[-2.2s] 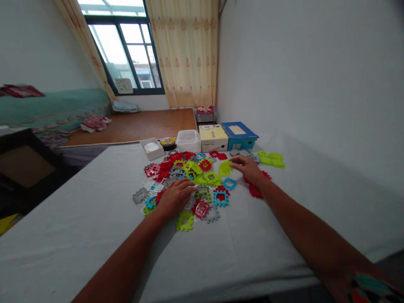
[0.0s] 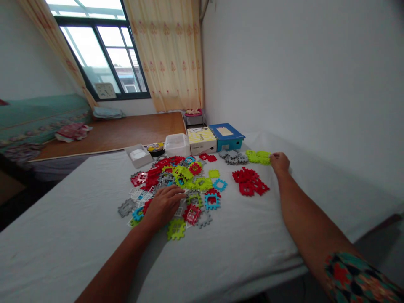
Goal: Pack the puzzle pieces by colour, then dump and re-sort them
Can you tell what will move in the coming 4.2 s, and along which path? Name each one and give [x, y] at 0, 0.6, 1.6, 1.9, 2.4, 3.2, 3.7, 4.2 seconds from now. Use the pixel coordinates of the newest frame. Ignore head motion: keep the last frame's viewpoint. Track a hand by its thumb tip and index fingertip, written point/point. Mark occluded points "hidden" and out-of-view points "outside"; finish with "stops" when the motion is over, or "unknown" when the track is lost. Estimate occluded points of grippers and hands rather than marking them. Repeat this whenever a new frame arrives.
small lime green square tile: [214, 174] [212, 174] [265, 150] [254, 145] hidden hidden hidden hidden
lime green puzzle frame: [203, 183] [203, 183] [203, 183] [203, 183] [203, 183] [197, 184] [253, 145] [261, 155]
right hand: [273, 157]/[273, 156] [215, 177]/[211, 171] [270, 150]/[269, 148] [259, 149]/[259, 145] [257, 152]/[257, 152] [202, 189]/[200, 187] [256, 144]/[258, 143] [267, 149]/[266, 149]

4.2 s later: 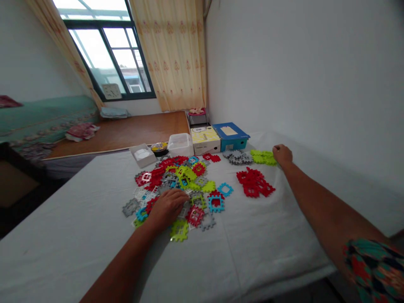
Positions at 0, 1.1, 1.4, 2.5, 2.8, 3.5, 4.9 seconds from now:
lime green puzzle tile: hidden [230, 159] [272, 155] hidden hidden hidden hidden
lime green puzzle piece: hidden [210, 187] [210, 187] [210, 185] [249, 155] hidden hidden
lime green puzzle piece: hidden hidden hidden [187, 174] [187, 174] [187, 174] [230, 154]
right hand: [273, 149]/[272, 149] [235, 154]/[233, 154] [278, 153]/[277, 153] [211, 181]/[211, 181] [251, 153]/[252, 152] [204, 175]/[202, 172] [232, 151]/[233, 148]

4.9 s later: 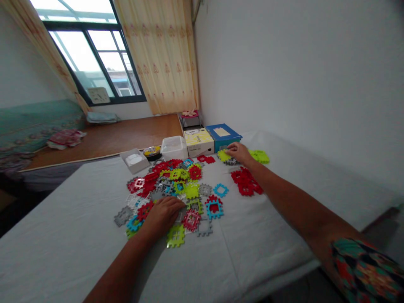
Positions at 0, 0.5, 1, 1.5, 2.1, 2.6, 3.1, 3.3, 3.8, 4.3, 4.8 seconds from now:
lime green puzzle piece: [224, 155] [250, 153] hidden hidden hidden hidden hidden hidden hidden hidden hidden
lime green puzzle frame: [180, 174] [180, 174] [180, 174] [179, 177] [261, 148] hidden hidden hidden hidden hidden hidden
lime green puzzle piece: hidden hidden hidden hidden [188, 178] [188, 178] [189, 177] [187, 175] [253, 152] [253, 155] hidden
right hand: [225, 152]/[227, 149] [252, 149]/[255, 149] [192, 176]/[187, 170] [180, 183]/[177, 181] [253, 145]/[253, 145] [236, 153]/[234, 150] [188, 185]/[190, 180] [190, 176]/[190, 176] [258, 151]/[258, 151] [257, 154]/[259, 154] [209, 180]/[204, 177]

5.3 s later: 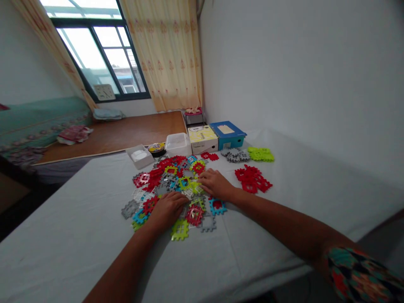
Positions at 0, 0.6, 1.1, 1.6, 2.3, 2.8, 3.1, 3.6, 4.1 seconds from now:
solid lime green puzzle piece: [196, 186] [269, 154] [266, 155] hidden hidden hidden hidden hidden hidden
lime green puzzle frame: hidden [198, 188] [198, 188] [197, 187] [201, 187] [244, 163] [263, 153] hidden hidden
blue square puzzle frame: [218, 206] [218, 206] [218, 206] [218, 206] [218, 206] [218, 206] [218, 206] [217, 205] [217, 184]
right hand: [200, 186]/[198, 184] [279, 152]/[280, 151] [274, 151]/[274, 150] [201, 197]/[199, 189] [203, 182]/[203, 181] unknown

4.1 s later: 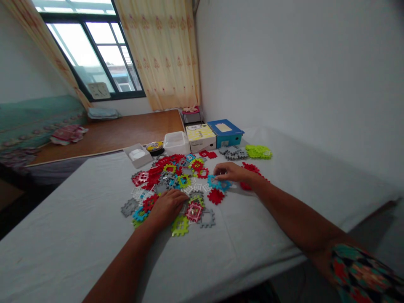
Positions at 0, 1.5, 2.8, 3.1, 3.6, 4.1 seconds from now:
blue square puzzle frame: [216, 181] [284, 167] stops
right hand: [216, 180]/[215, 178] [256, 163]/[252, 163] [268, 151]/[267, 148] [268, 150]/[267, 149] [240, 162]/[237, 161] [226, 189]/[222, 178]

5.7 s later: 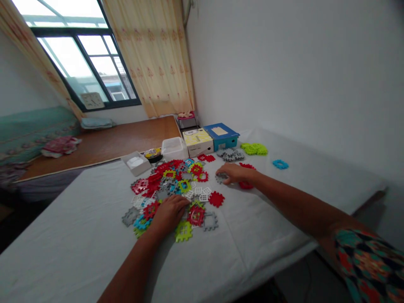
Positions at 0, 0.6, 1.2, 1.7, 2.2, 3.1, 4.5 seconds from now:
grey puzzle piece: [222, 178] [231, 152] hidden hidden hidden hidden hidden
bunch of red puzzle pieces: hidden hidden [161, 173] [161, 173] [161, 173] [161, 173] [169, 177]
left hand: [185, 207]/[192, 205] [185, 207]/[191, 205] [184, 208]/[191, 206] [184, 208]/[190, 207] [184, 206]/[189, 205] [172, 197]/[177, 192] unknown
right hand: [225, 182]/[217, 175] [234, 150]/[232, 147] [199, 175]/[194, 175] [189, 195]/[186, 182] unknown

